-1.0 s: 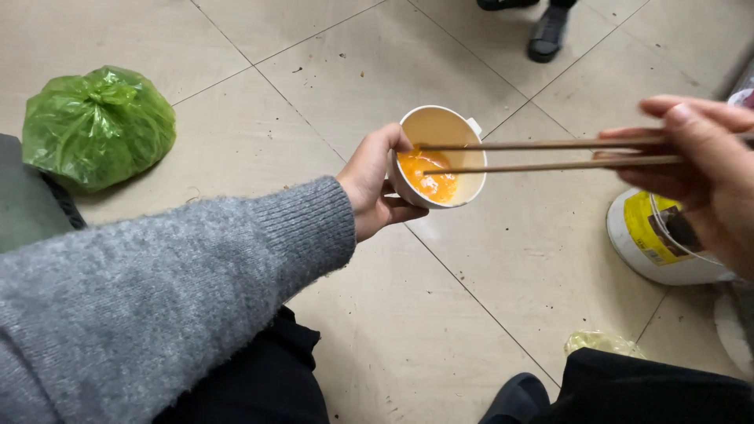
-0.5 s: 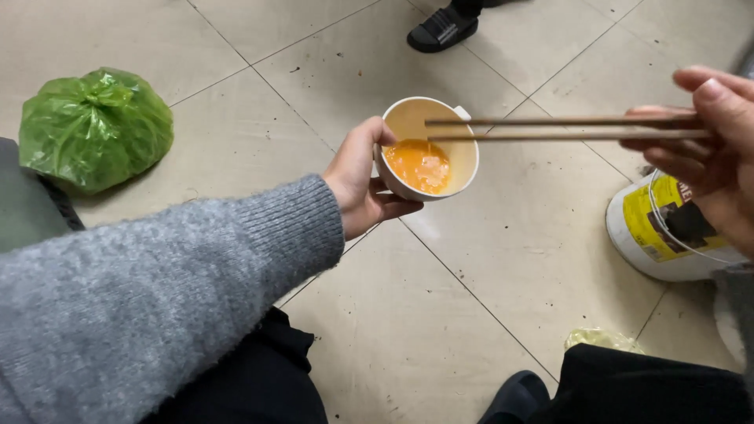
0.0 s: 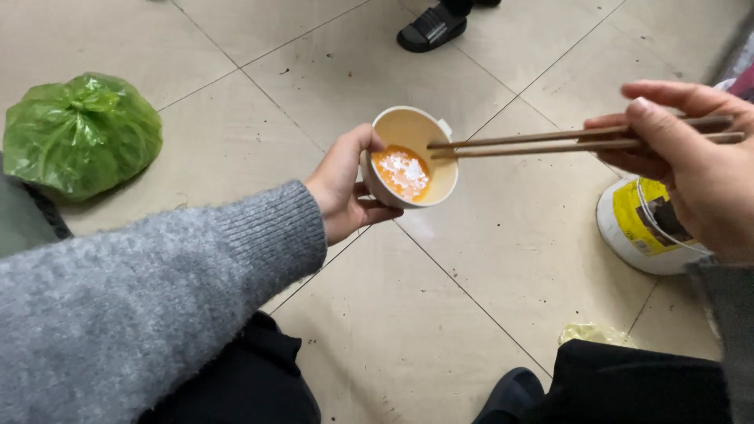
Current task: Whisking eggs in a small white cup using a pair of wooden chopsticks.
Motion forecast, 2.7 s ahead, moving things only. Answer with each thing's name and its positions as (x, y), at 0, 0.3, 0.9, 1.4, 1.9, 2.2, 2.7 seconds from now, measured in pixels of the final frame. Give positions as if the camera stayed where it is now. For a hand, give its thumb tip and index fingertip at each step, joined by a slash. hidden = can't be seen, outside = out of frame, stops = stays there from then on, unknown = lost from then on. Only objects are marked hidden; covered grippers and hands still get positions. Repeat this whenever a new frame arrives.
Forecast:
small white cup with beaten egg: (411, 157) (417, 164) (424, 174) (396, 192) (375, 232) (383, 266) (405, 276)
pair of wooden chopsticks: (587, 140) (575, 149) (596, 145) (565, 163) (537, 218) (459, 265) (412, 261)
left hand: (380, 148)/(389, 154) (386, 158)/(394, 162) (394, 167)/(401, 175) (361, 189)/(366, 192) (348, 235)/(352, 238) (358, 269)/(364, 272) (387, 277)/(386, 278)
right hand: (642, 104)/(624, 92) (632, 111)/(613, 100) (650, 104)/(626, 96) (678, 118)/(630, 130) (555, 228)/(539, 226) (469, 329)/(453, 303) (410, 323)/(406, 304)

